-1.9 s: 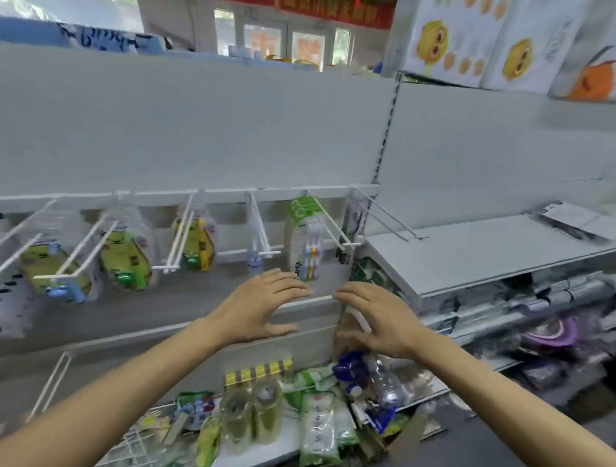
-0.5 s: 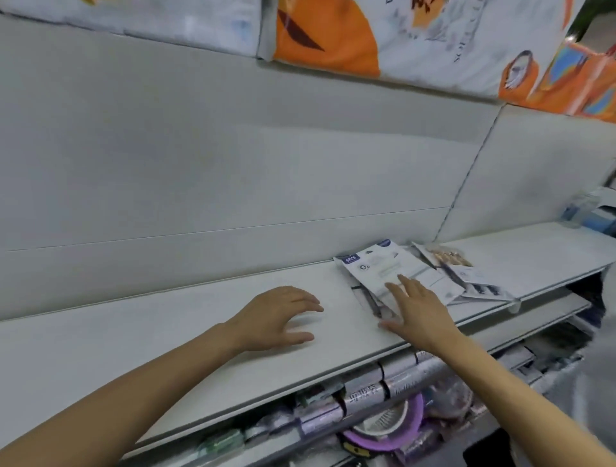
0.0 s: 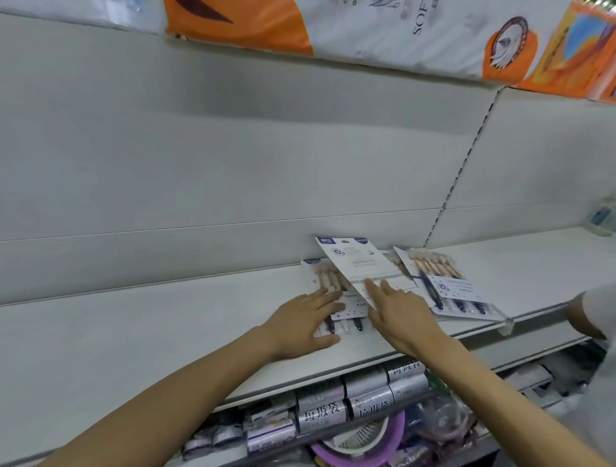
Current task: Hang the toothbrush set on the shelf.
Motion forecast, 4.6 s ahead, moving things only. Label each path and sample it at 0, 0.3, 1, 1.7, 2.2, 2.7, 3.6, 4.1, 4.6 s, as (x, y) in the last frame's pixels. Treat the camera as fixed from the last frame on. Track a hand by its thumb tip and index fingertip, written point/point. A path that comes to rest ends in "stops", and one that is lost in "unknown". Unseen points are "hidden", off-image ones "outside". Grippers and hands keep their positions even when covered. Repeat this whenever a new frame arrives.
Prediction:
white six-piece toothbrush pack: (364, 268) (343, 262) (358, 287) (323, 314) (264, 304) outside hidden hidden hidden
white six-piece toothbrush pack: (337, 297) (333, 295) (316, 303) (274, 308) (201, 299) outside hidden hidden hidden
left hand: (339, 336)/(343, 302) (320, 334)/(327, 304) (308, 344)/(315, 303) (267, 296)/(259, 285) (182, 307)/(173, 293) outside unknown
right hand: (369, 303)/(367, 273) (354, 304)/(347, 277) (407, 284)/(395, 274) (346, 314)/(351, 318) (292, 299)/(290, 293) outside unknown

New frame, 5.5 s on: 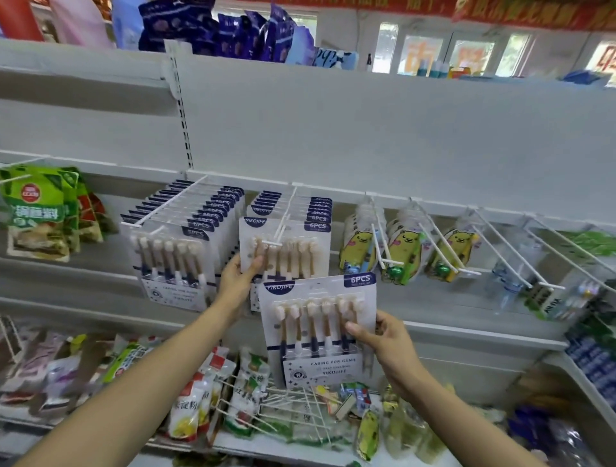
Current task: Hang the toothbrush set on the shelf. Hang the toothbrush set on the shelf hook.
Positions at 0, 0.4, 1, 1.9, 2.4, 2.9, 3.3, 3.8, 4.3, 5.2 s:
white six-piece toothbrush pack: (320, 332) (323, 330) (301, 309) (282, 279) (284, 263) (287, 258) (287, 263) (287, 263) hidden hidden
white six-piece toothbrush pack: (284, 260) (289, 251) (289, 246) hidden hidden hidden hidden hidden hidden hidden
left hand: (264, 258)/(262, 254) (265, 247)/(262, 244) (254, 292)/(259, 295) (253, 281)/(250, 279) (259, 259)/(258, 260) (257, 270)/(246, 278) (310, 323)/(310, 293) (506, 377)/(504, 336) outside outside
right hand: (348, 326)/(345, 317) (350, 326)/(349, 317) (327, 307)/(326, 298) (307, 280)/(302, 275) (309, 261)/(307, 261) (313, 270)/(320, 278) (379, 319)/(375, 298) (553, 392)/(540, 352) outside outside

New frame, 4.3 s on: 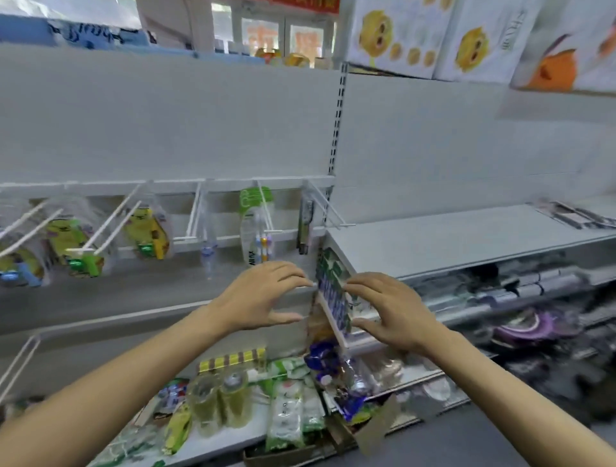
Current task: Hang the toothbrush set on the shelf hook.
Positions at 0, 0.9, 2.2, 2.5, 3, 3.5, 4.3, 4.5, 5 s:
white six-piece toothbrush pack: hidden (587, 195) (590, 200) (592, 197) (568, 205) (557, 212) (505, 232) (495, 254) (367, 338)
white six-piece toothbrush pack: (583, 214) (583, 214) (599, 203) (580, 207) (540, 221) (540, 224) (477, 237) (474, 245) (396, 295)
left hand: (306, 316)/(313, 283) (475, 242)/(475, 228) (578, 229)/(572, 218) (554, 233)/(551, 220) (509, 213)/(495, 203) (506, 217)/(496, 219) (434, 227)/(424, 227) (402, 250)/(394, 245) (267, 308)/(261, 296)
right hand: (349, 319)/(347, 289) (505, 248)/(498, 231) (593, 225)/(584, 211) (578, 232)/(568, 222) (544, 216)/(539, 209) (538, 222)/(537, 220) (484, 228)/(475, 221) (478, 237)/(472, 231) (407, 282)/(401, 273)

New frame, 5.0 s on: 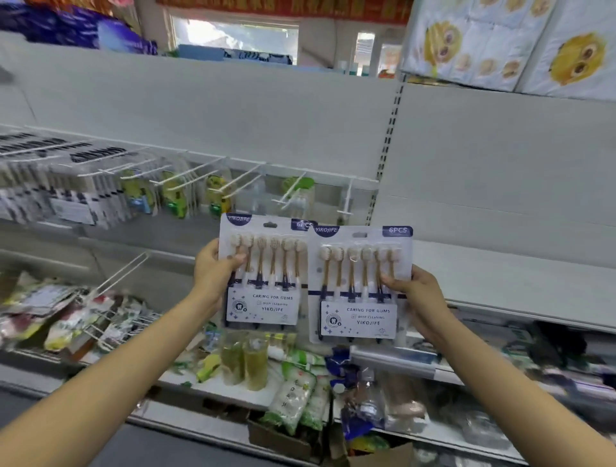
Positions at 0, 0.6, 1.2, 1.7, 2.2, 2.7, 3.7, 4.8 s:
white six-piece toothbrush pack: (265, 274) (90, 233) (49, 213) (0, 200) (11, 200) (34, 193) (38, 178) hidden
white six-piece toothbrush pack: (360, 285) (173, 243) (120, 234) (53, 223) (41, 218) (49, 217) (47, 218) (29, 195)
left hand: (243, 255)/(240, 243) (65, 216)/(61, 211) (28, 199)/(27, 191) outside outside (12, 182)/(18, 175) (17, 178)/(27, 172) (11, 194)/(12, 185)
right hand: (382, 280)/(380, 271) (192, 233)/(192, 228) (138, 222)/(142, 216) (68, 213)/(77, 208) (56, 208)/(63, 204) (62, 208)/(71, 205) (61, 209)/(71, 206) (43, 189)/(42, 186)

